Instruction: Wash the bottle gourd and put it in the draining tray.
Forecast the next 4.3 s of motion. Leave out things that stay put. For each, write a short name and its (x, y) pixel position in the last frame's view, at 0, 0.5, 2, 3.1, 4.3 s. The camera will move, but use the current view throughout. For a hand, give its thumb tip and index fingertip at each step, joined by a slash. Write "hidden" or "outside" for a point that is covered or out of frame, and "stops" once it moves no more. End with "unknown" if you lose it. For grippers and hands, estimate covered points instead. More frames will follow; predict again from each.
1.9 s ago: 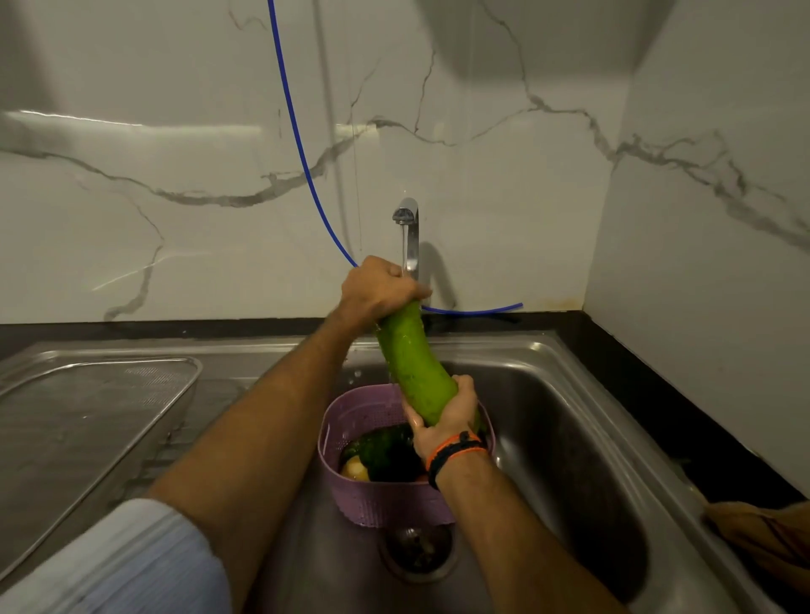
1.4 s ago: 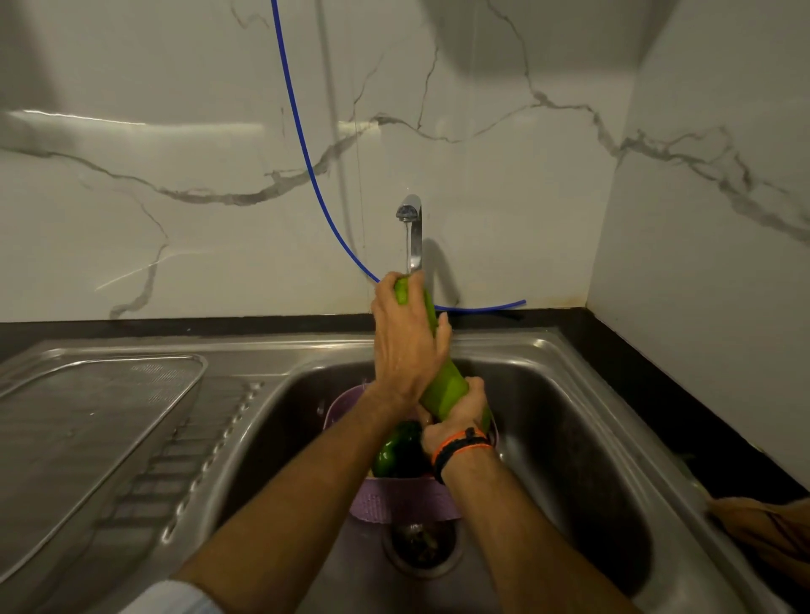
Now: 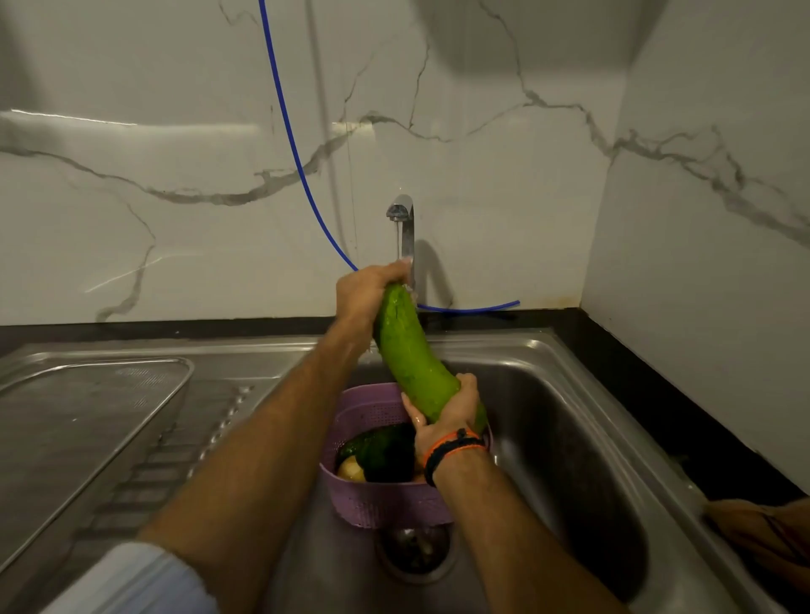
green bottle gourd: (414, 358) (420, 361) (431, 365) (413, 361) (415, 358)
left hand: (411, 266)/(407, 280) (433, 307)/(421, 281) (446, 319)/(424, 271) (426, 307)/(411, 284) (426, 275)/(411, 281)

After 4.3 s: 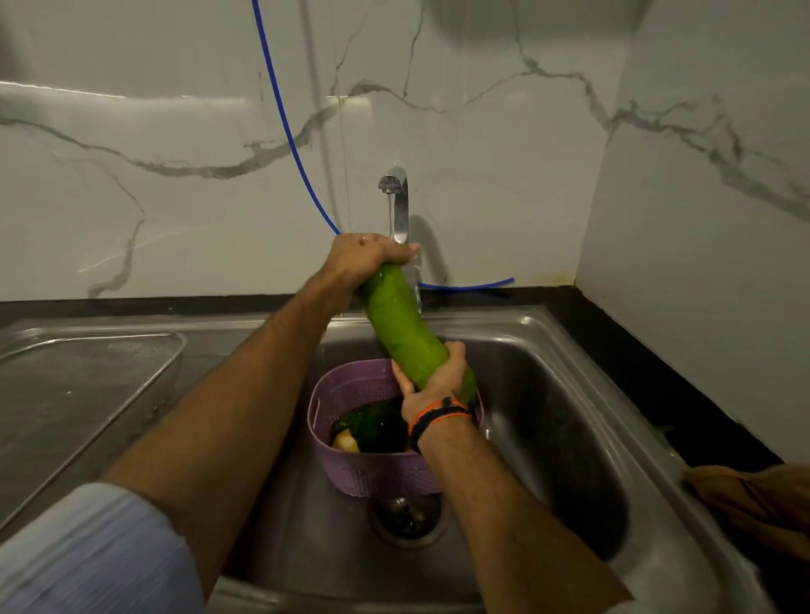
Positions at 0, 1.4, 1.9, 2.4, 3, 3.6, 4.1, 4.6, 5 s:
green bottle gourd: (408, 333) (412, 339) (393, 331) (383, 367) (387, 375) (389, 378) (393, 374) (376, 380) (386, 382)
left hand: (419, 249)/(404, 255) (394, 322)/(375, 315) (393, 307)/(367, 297) (380, 300)/(380, 308) (379, 327)/(366, 306) (385, 320)/(380, 311) (383, 315)/(379, 306) (380, 324)/(364, 305) (393, 330)/(381, 304)
right hand: (435, 334)/(419, 345) (447, 321)/(445, 343) (411, 320)/(459, 305) (373, 325)/(414, 286) (379, 318)/(402, 293) (372, 305)/(410, 287) (377, 317)/(419, 292) (373, 314)/(392, 289) (383, 312)/(409, 288)

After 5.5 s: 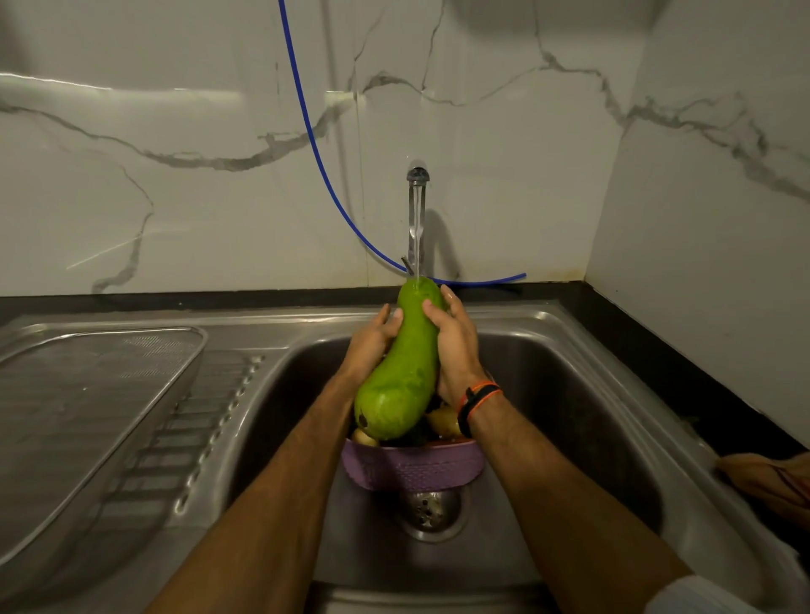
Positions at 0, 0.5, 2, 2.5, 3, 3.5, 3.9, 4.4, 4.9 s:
green bottle gourd: (408, 361) (398, 370) (413, 374) (406, 372) (416, 380) (412, 379) (417, 392) (419, 388) (413, 380)
left hand: (405, 314)/(399, 307) (410, 325)/(387, 305) (391, 332)/(389, 310) (396, 321)/(383, 309) (403, 309)/(424, 319) (401, 308)/(421, 315) (414, 323)/(408, 303) (408, 331)/(402, 309) (403, 313)/(428, 326)
right hand: (421, 307)/(438, 288) (405, 318)/(413, 292) (389, 340)/(409, 304) (374, 317)/(403, 300) (390, 312)/(429, 300) (376, 308)/(417, 297) (384, 321)/(395, 312) (395, 330)/(402, 314) (407, 312)/(430, 290)

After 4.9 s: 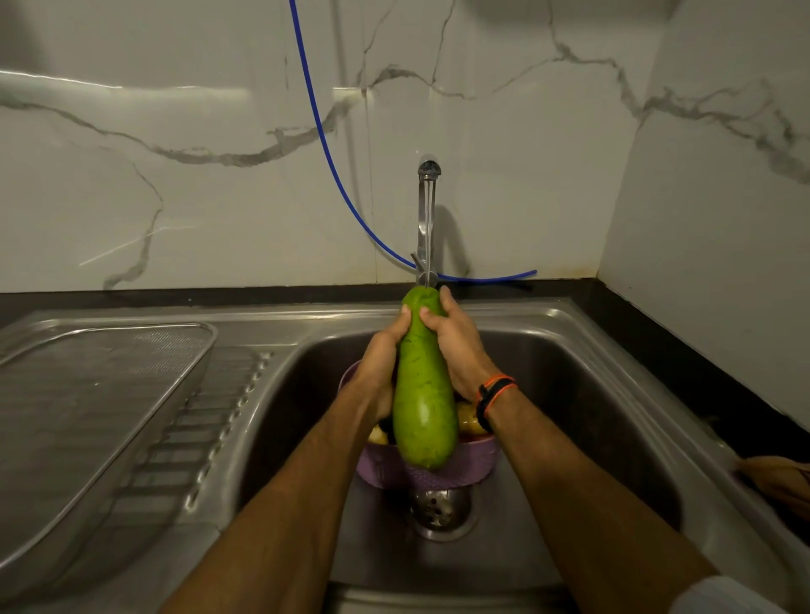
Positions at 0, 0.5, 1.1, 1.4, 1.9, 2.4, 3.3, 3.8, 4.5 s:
green bottle gourd: (423, 377) (417, 385) (417, 384) (419, 389) (420, 386) (417, 369) (412, 376) (414, 379) (405, 372)
left hand: (414, 310)/(438, 323) (418, 312)/(427, 312) (412, 311)/(423, 311) (417, 314)/(429, 315) (429, 312)/(427, 304) (412, 315)/(434, 325) (423, 325)/(416, 303) (430, 332)/(415, 298) (429, 368)/(425, 362)
right hand: (417, 308)/(441, 287) (400, 307)/(426, 291) (400, 308)/(426, 287) (403, 309)/(430, 291) (408, 304)/(434, 288) (422, 310)/(438, 294) (406, 299)/(419, 284) (419, 307)/(440, 292) (416, 313)/(437, 313)

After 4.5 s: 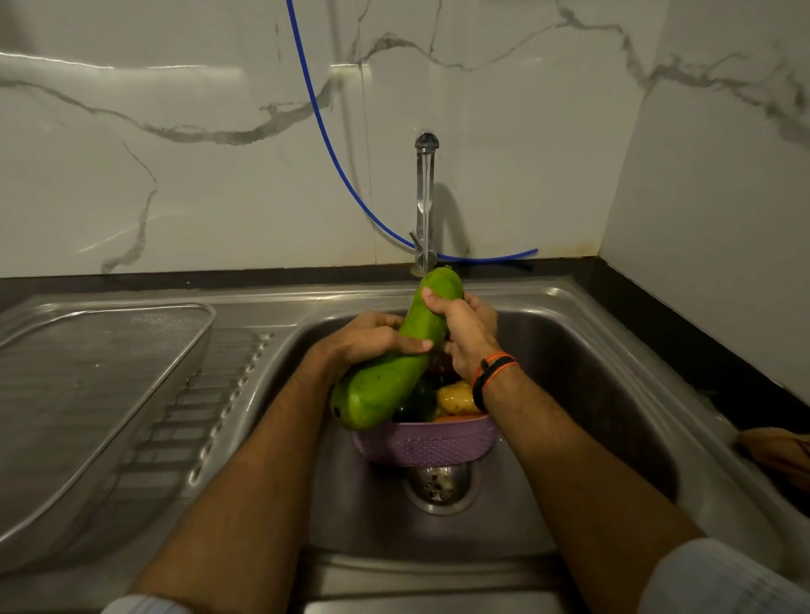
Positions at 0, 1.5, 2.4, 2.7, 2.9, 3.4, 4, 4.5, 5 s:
green bottle gourd: (405, 351) (492, 327) (480, 327) (480, 333) (474, 326) (447, 312) (443, 307) (435, 288) (437, 286)
left hand: (429, 347)/(425, 341) (450, 285)/(430, 281) (445, 270)/(418, 281) (451, 295)/(427, 278) (443, 273)/(423, 282) (435, 330)/(403, 311) (427, 374)/(396, 339) (431, 362)/(393, 333) (433, 364)/(408, 345)
right hand: (415, 291)/(436, 292) (444, 295)/(452, 312) (439, 295)/(440, 311) (435, 289)/(435, 309) (434, 294)/(433, 309) (420, 303)/(421, 310) (395, 306)/(422, 316) (390, 286)/(420, 300) (396, 286)/(422, 296)

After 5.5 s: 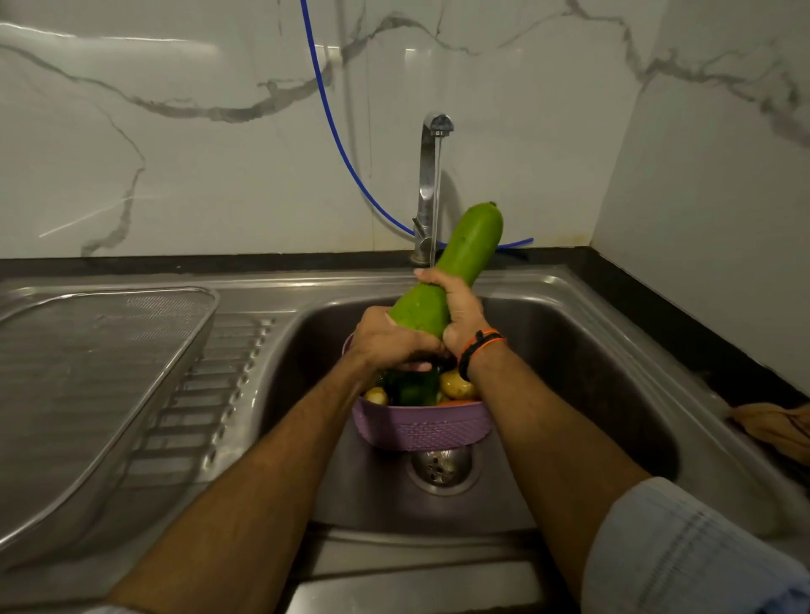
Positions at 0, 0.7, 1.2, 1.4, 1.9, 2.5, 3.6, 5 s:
green bottle gourd: (447, 272) (430, 292) (425, 332) (428, 332) (423, 327) (423, 324) (422, 350) (427, 349)
left hand: (445, 353)/(427, 336) (421, 285)/(440, 305) (425, 304)/(413, 280) (424, 306)/(424, 283) (416, 298)/(413, 274) (407, 283)/(428, 294) (420, 299)/(425, 283) (433, 302)/(432, 281)
right hand: (402, 276)/(422, 286) (397, 273)/(435, 265) (421, 283)/(436, 268) (412, 283)/(427, 271) (404, 280)/(405, 270) (402, 284)/(401, 286) (396, 261)/(421, 264) (421, 271)/(427, 265)

